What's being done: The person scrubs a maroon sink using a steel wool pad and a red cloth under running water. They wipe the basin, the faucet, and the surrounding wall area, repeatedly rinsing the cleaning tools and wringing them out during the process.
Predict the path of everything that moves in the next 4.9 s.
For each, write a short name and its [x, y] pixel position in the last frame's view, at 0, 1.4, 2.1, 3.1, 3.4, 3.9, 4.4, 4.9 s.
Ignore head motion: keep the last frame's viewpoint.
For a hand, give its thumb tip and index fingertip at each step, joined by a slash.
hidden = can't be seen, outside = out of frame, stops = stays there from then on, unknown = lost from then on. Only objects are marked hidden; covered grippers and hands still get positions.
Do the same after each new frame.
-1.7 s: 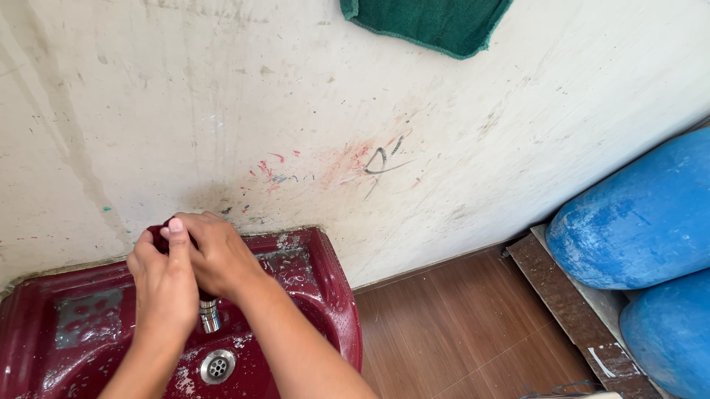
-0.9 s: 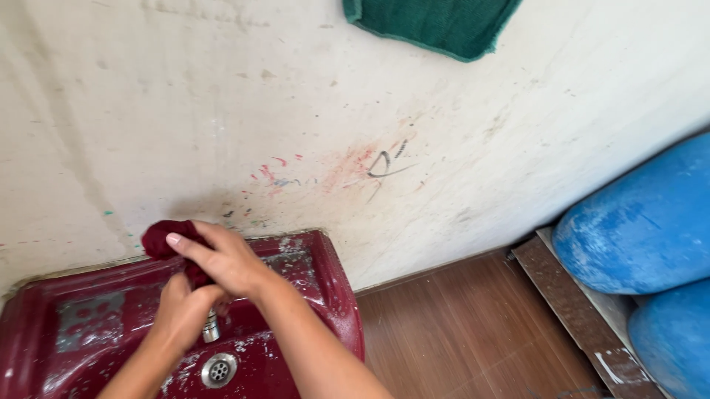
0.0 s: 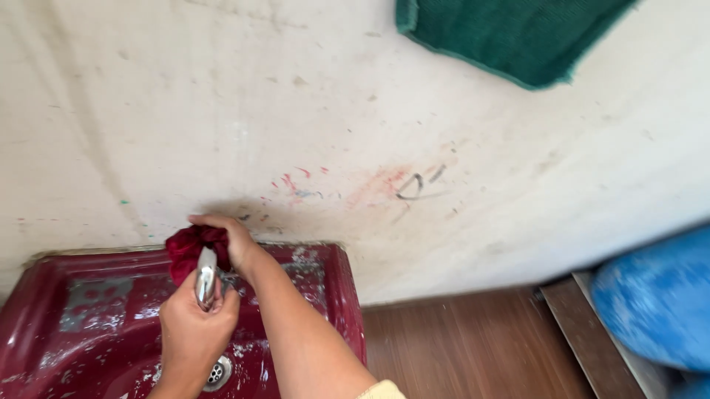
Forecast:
red cloth: [194, 246] hidden [218, 242] [193, 263] [197, 257] [242, 276] [264, 259] [237, 253]
left hand: [232, 292]/[218, 302] [251, 294]/[173, 275] [213, 292]/[221, 303] [215, 291]/[218, 302] [216, 288]/[218, 296] [217, 289]/[219, 294] [216, 287]/[218, 298] [213, 291]/[219, 299]
right hand: [193, 216]/[186, 228] [179, 256]/[187, 256] [225, 280]/[211, 248] [201, 276]/[202, 257] [201, 280]/[207, 260] [251, 318]/[243, 298] [238, 272]/[277, 251] [206, 287]/[226, 263]

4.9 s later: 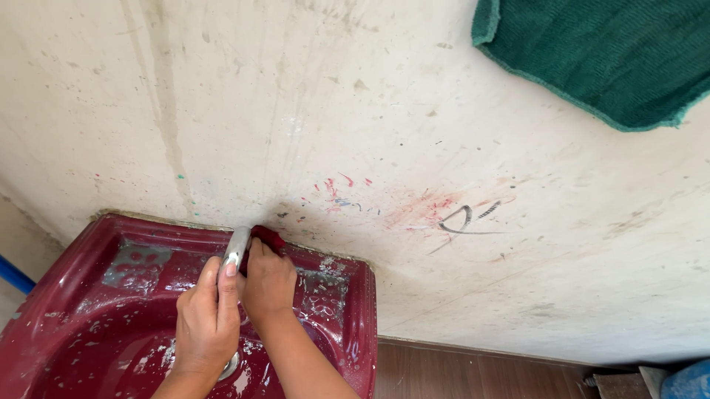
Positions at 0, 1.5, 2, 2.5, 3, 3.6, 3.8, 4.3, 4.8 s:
red cloth: [265, 238] [251, 249] [262, 246] [258, 258] [259, 249] [264, 279] [258, 248] [264, 246] [291, 270]
right hand: [229, 263]/[253, 246] [223, 274]/[240, 261] [236, 272]/[257, 264] [239, 280]/[254, 264] [240, 280]/[267, 274] [253, 274]/[266, 271] [248, 280]/[272, 268] [269, 271]/[270, 272] [277, 289]/[302, 261]

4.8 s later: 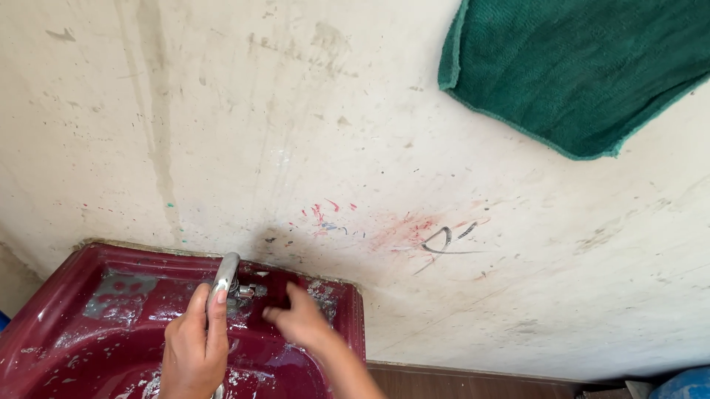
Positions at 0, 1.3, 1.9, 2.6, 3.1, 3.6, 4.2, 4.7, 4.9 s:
red cloth: [277, 293] [242, 294] [226, 320] [216, 350] [213, 371] [209, 376] [206, 381] [198, 381] [195, 381]
left hand: [220, 294]/[219, 291] [218, 297]/[213, 289] [214, 295]/[222, 305] [202, 336]/[195, 318] [204, 337]/[195, 318] [196, 343]/[195, 353] [194, 336]/[196, 347] [187, 341]/[195, 352] [176, 351]/[189, 359]
right hand: [263, 312]/[289, 283] [246, 292]/[236, 284] [233, 318]/[202, 311] [204, 360]/[203, 336] [219, 359]/[211, 340] [220, 380]/[219, 365] [264, 327]/[248, 288] [193, 366]/[196, 351] [176, 368]/[172, 370]

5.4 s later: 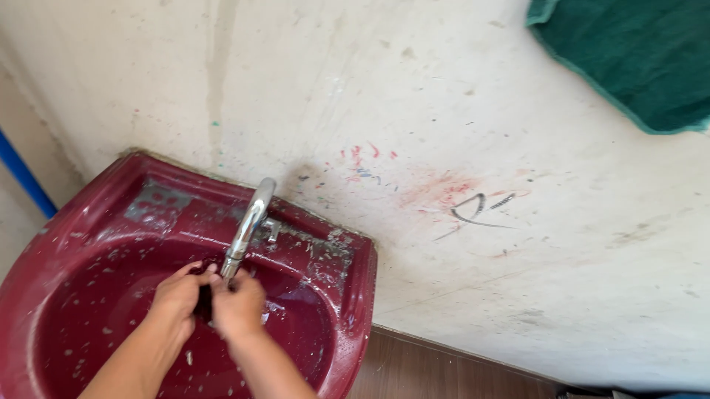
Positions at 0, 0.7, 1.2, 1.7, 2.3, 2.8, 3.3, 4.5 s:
red cloth: [204, 299] [199, 291] [159, 276] [176, 285] [194, 295] [211, 310] [216, 317] hidden
left hand: [209, 276]/[206, 263] [192, 274]/[217, 277] [164, 268]/[210, 255] [188, 285]/[220, 285] [190, 282]/[204, 282] [210, 282]/[229, 285] [209, 275]/[228, 278] [181, 269]/[214, 266]
right hand: [214, 276]/[216, 280] [205, 269]/[198, 264] [178, 249]/[197, 240] [197, 270]/[204, 269] [205, 270]/[230, 289] [196, 288]/[200, 273] [196, 287]/[200, 287] [174, 270]/[215, 249]

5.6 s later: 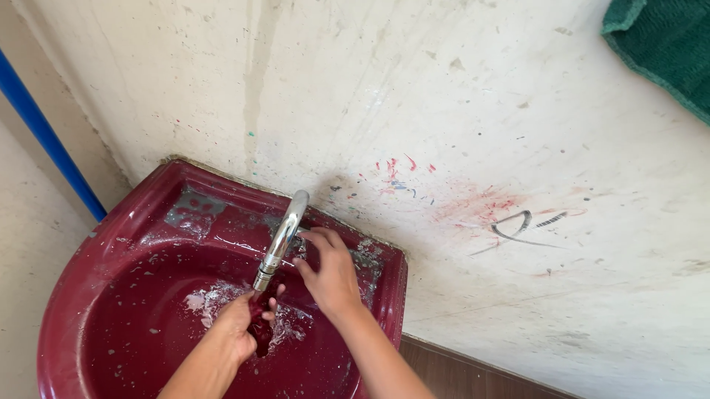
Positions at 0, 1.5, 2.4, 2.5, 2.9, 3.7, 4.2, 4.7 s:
red cloth: [260, 326] [251, 316] [240, 317] [248, 308] [235, 295] [204, 302] [222, 300] [170, 302]
left hand: [258, 294]/[269, 290] [226, 291]/[262, 306] [240, 332]/[238, 321] [227, 327]/[242, 295] [241, 294]/[236, 309] [201, 318]/[200, 308] [176, 324]/[200, 291] [171, 289]/[157, 312]
right hand: [296, 259]/[301, 237] [262, 271]/[262, 259] [263, 325]/[252, 309] [265, 319]/[260, 309] [265, 286]/[256, 270] [228, 302]/[225, 294] [236, 293]/[227, 298] [188, 310]/[144, 268]

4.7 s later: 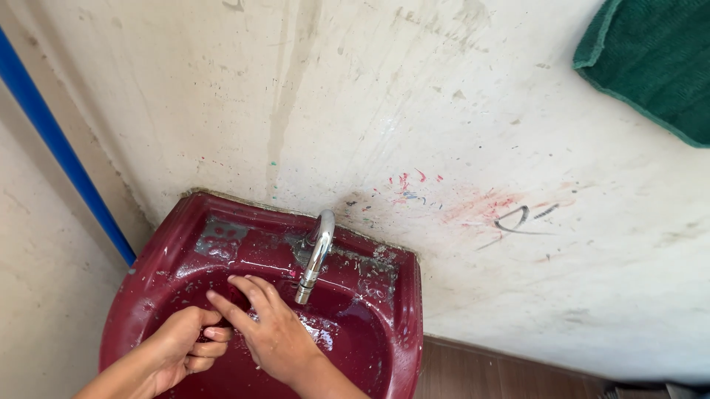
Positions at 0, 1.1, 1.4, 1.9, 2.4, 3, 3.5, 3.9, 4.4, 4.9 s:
red cloth: [220, 321] [234, 318] [229, 305] [233, 265] [246, 261] [236, 238] [217, 250] [242, 232] [276, 213] [202, 191]
left hand: [218, 309]/[211, 331] [201, 318]/[231, 303] [206, 307]/[223, 292] [216, 266]/[227, 269] [219, 250]/[223, 244] [232, 256]/[234, 248] [200, 215]/[204, 211] [209, 217]/[211, 207] [191, 225]/[179, 190] [191, 229]/[187, 196]
right hand: [250, 324]/[220, 290] [214, 340]/[228, 342] [219, 310]/[228, 312] [230, 274]/[246, 272] [273, 247]/[266, 252] [242, 227]/[248, 228] [231, 241]/[238, 256] [284, 226]/[280, 224] [268, 214]/[282, 206] [202, 198]/[212, 190]

